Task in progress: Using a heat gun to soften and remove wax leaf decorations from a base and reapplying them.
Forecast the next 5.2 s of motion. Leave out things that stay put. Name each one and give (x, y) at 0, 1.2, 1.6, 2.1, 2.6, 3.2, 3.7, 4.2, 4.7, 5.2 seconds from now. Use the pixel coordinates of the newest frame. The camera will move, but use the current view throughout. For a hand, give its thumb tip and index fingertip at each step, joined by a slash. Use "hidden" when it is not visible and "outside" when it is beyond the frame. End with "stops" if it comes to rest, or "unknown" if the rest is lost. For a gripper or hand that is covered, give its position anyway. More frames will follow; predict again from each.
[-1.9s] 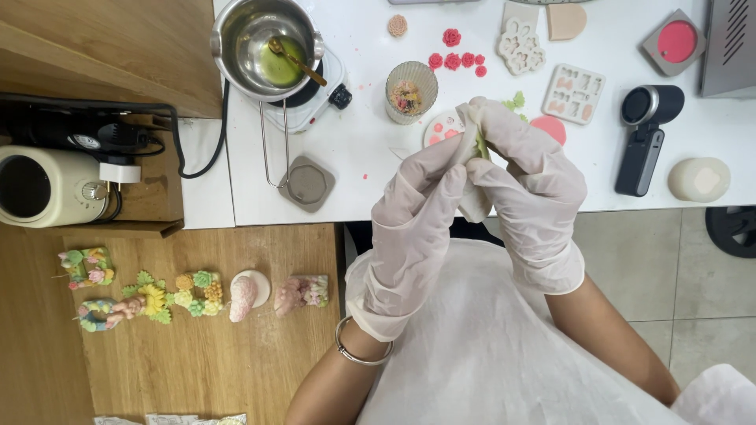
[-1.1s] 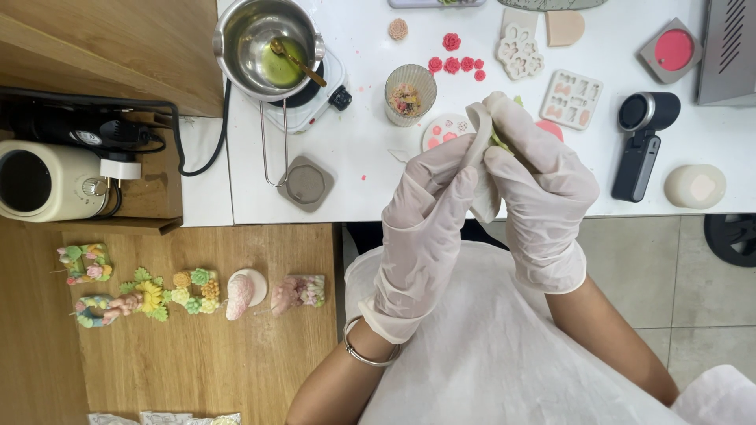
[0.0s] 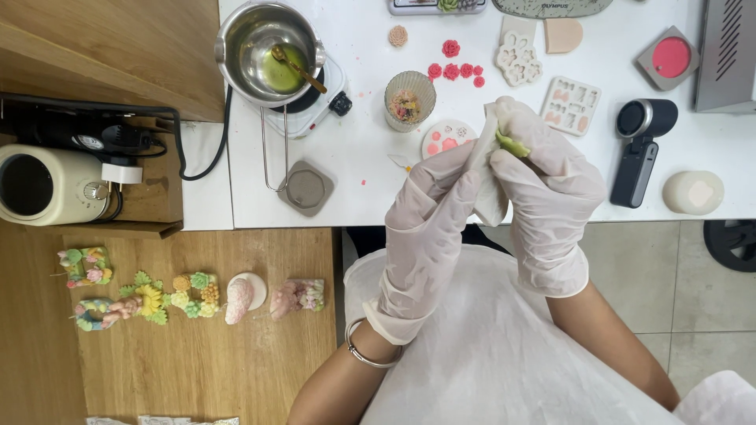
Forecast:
large green wax leaf: (510, 144) (515, 135) (480, 148) (489, 148) (498, 147) (505, 141) (505, 138) (508, 122) (496, 131) (476, 154)
translucent silicone leaf mold: (490, 170) (489, 170) (471, 180) (470, 188) (476, 186) (480, 184) (479, 184) (452, 175) (368, 165) (364, 162)
left hand: (469, 180)/(470, 149) (469, 178)/(471, 147) (465, 176)/(457, 138) (449, 163)/(458, 140) (458, 161)/(464, 136) (459, 163)/(462, 138) (459, 165)/(460, 138) (426, 164)/(427, 144) (346, 151)/(342, 143) (473, 171)/(470, 124)
right hand: (498, 155)/(512, 117) (505, 143)/(511, 108) (471, 163)/(480, 125) (477, 163)/(483, 123) (483, 161)/(491, 119) (505, 148)/(499, 122) (513, 140)/(503, 119) (535, 112)/(501, 109) (529, 116)/(484, 123) (513, 146)/(483, 150)

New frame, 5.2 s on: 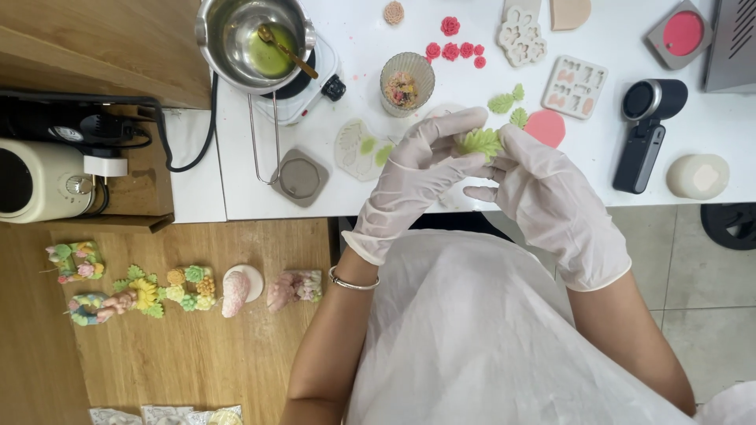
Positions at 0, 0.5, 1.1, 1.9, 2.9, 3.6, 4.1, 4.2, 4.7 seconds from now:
large green wax leaf: (480, 144) (490, 152) (533, 149) outside (623, 106) (510, 125) (531, 116) (542, 113) (538, 106)
black handheld blower: (646, 126) (646, 126) (646, 126) (644, 130) (531, 119) (408, 133) (441, 105) (456, 101) (487, 98)
left hand: (476, 162)/(473, 112) (482, 168)/(492, 128) (499, 141)/(517, 113) (637, 171)/(605, 142) (509, 153)/(522, 152) (400, 182)/(422, 145) (489, 142)/(458, 106) (506, 140)/(476, 101) (528, 135)/(500, 88)
right hand: (519, 135)/(487, 139) (522, 137)/(475, 153) (589, 134)/(506, 143) outside (670, 93)/(619, 90) (540, 112)/(501, 111) (565, 98)/(520, 102) (574, 94)/(529, 97) (573, 92)/(538, 102)

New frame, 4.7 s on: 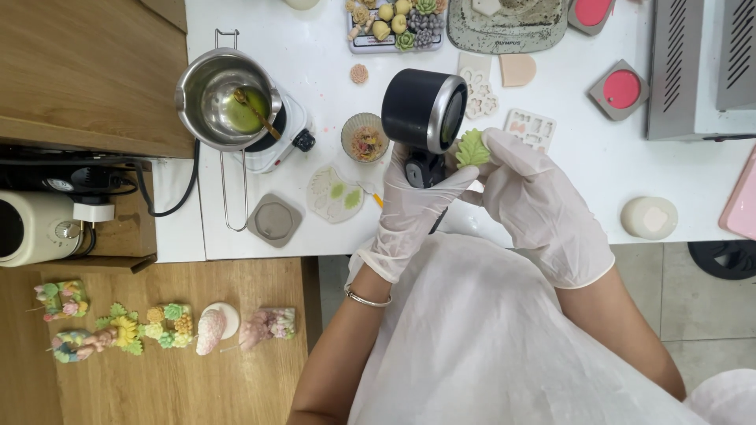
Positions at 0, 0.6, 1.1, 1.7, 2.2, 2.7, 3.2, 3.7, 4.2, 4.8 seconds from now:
large green wax leaf: (472, 149) (502, 131) (484, 131) (477, 137) (466, 148) (463, 147) stops
black handheld blower: (423, 144) (414, 139) (391, 133) (433, 121) (431, 129) (429, 135) (422, 129) stops
left hand: (469, 173)/(443, 131) (424, 151)/(434, 134) (409, 166)/(387, 140) (416, 157)/(408, 104) (419, 164)/(406, 114) (417, 165)/(404, 119) (408, 168)/(396, 117) stops
right hand: (499, 136)/(474, 145) (537, 113)/(495, 117) (521, 109)/(473, 120) (507, 109)/(464, 119) (493, 113)/(455, 116) (482, 119)/(449, 119) (486, 117)/(461, 133) (485, 116)/(454, 127) (486, 117)/(469, 137) (487, 119)/(465, 135)

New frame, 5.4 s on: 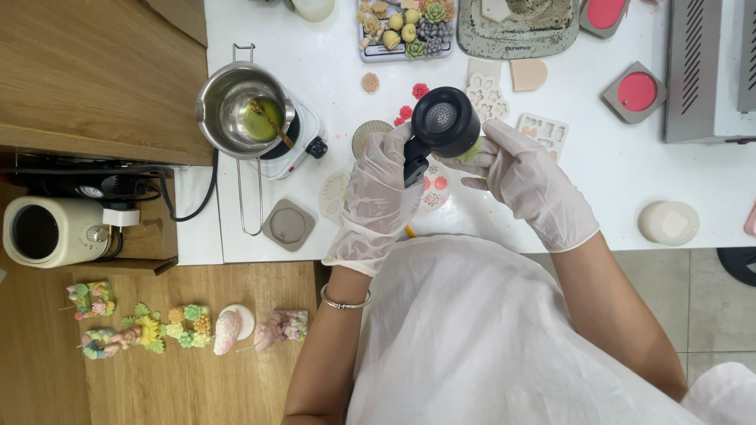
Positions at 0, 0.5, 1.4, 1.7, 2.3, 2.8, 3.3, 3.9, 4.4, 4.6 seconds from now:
right hand: (495, 124)/(465, 141) (499, 123)/(476, 136) (497, 123)/(472, 137) (495, 124)/(483, 141) (496, 123)/(471, 139) (497, 121)/(459, 135) (502, 117)/(464, 130) (508, 114)/(461, 139) (504, 115)/(457, 138) (500, 115)/(454, 143)

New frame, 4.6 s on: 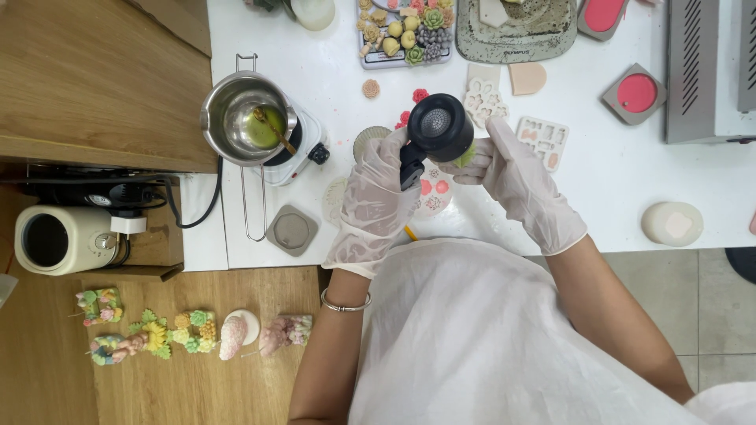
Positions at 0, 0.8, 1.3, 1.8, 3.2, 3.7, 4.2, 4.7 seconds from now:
large green wax leaf: (465, 155) (469, 154) (474, 150) (468, 155) (445, 150) (451, 147) stops
black handheld blower: (428, 142) (429, 146) (430, 149) (429, 144) (408, 137) stops
left hand: (417, 187)/(407, 131) (415, 181)/(406, 130) (417, 180)/(407, 135) (414, 175)/(406, 130) (398, 170)/(383, 125) (399, 174)/(392, 127) stops
right hand: (496, 119)/(452, 146) (496, 121)/(454, 144) (498, 121)/(463, 143) (493, 125)/(454, 148) (466, 114)/(429, 136) (470, 118)/(433, 131) (476, 116)/(438, 135) (474, 124)/(442, 131)

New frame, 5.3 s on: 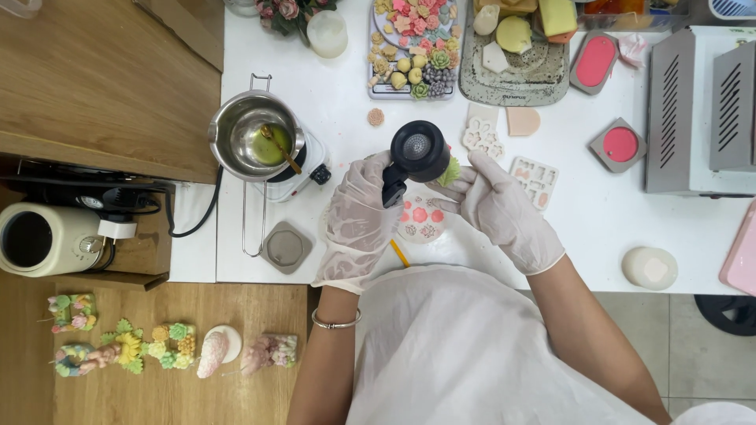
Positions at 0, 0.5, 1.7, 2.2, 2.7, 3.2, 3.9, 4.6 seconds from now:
large green wax leaf: (449, 170) (448, 175) (444, 183) (445, 184) (449, 180) stops
left hand: (399, 195)/(387, 156) (402, 199)/(390, 159) (400, 203)/(388, 166) (400, 205)/(390, 167) stops
right hand: (475, 153)/(434, 169) (483, 146)/(427, 170) (477, 156)/(426, 177) (476, 156)/(427, 178) (464, 170)/(437, 170) (462, 173)/(435, 171) (466, 167)/(441, 172) (474, 162)/(438, 176)

